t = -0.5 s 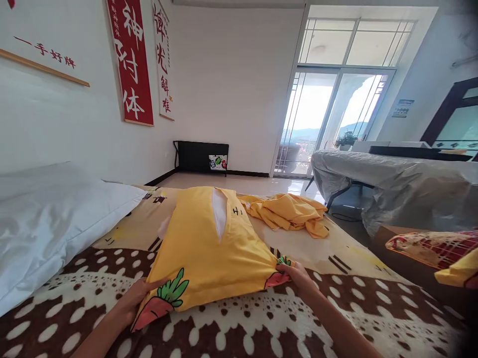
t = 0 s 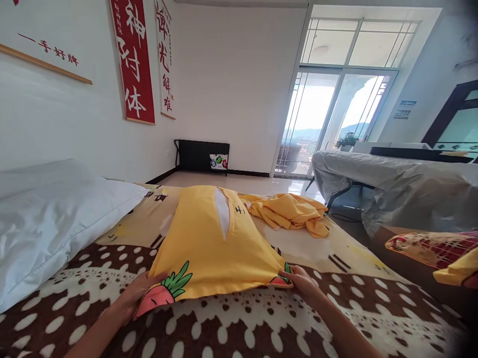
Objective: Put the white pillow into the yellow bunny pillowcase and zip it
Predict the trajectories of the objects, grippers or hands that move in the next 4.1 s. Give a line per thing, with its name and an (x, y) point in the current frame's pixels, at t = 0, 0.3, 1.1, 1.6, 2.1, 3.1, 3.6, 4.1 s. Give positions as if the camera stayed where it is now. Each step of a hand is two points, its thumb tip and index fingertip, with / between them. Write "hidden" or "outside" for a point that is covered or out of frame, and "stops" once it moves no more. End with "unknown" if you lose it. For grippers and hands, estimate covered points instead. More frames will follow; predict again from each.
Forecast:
left hand: (175, 271)/(178, 270) (171, 269)/(175, 274) (177, 264)/(167, 279) (176, 262)/(162, 282) (173, 261)/(167, 277) (166, 267)/(168, 271) (164, 270)/(165, 265) (164, 264)/(161, 267)
right hand: (271, 271)/(275, 272) (279, 267)/(283, 274) (261, 260)/(263, 264) (261, 261)/(262, 265) (261, 259)/(262, 267) (272, 273)/(264, 270) (278, 269)/(274, 267) (274, 264)/(274, 261)

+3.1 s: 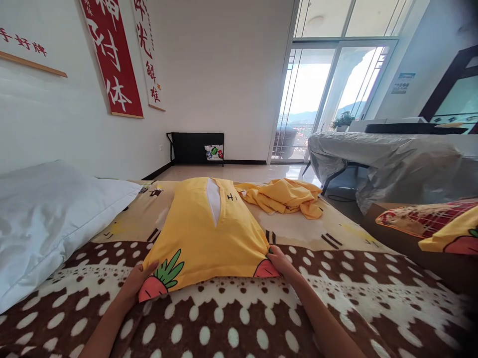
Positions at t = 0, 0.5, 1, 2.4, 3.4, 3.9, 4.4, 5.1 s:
right hand: (267, 257)/(259, 254) (272, 252)/(268, 251) (267, 248)/(268, 245) (267, 258)/(267, 254) (273, 260)/(270, 255) (232, 270)/(224, 262) (243, 264)/(237, 267) (250, 271)/(242, 275)

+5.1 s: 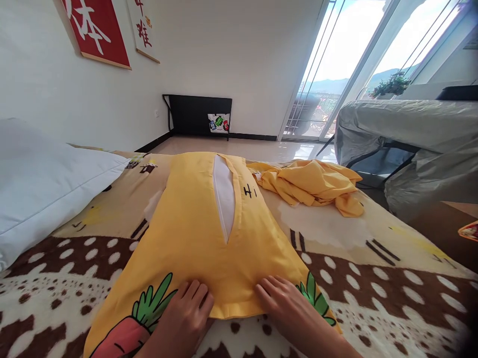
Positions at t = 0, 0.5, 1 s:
left hand: (202, 303)/(210, 298) (198, 300)/(209, 298) (196, 319)/(211, 311)

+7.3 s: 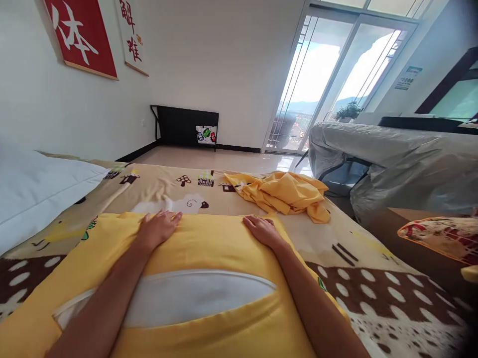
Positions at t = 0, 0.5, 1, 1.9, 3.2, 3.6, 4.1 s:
yellow pillowcase with carrot print: (183, 259) (195, 246) (179, 247) (178, 244) (181, 251) (171, 245) (163, 245)
white pillow: (176, 297) (179, 284) (216, 295) (237, 289) stops
right hand: (246, 220)/(242, 223) (276, 227)/(272, 227) (261, 221)/(255, 214) (259, 261)/(245, 251) (285, 251)/(272, 246) unknown

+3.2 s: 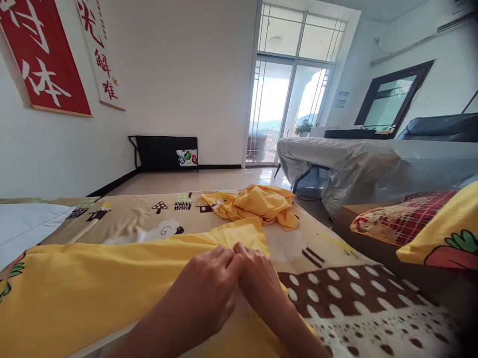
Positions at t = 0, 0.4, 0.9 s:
yellow pillowcase with carrot print: (131, 286) (123, 282) (118, 283)
left hand: (225, 290)/(237, 277) (217, 249)/(225, 253) (222, 263)/(232, 243)

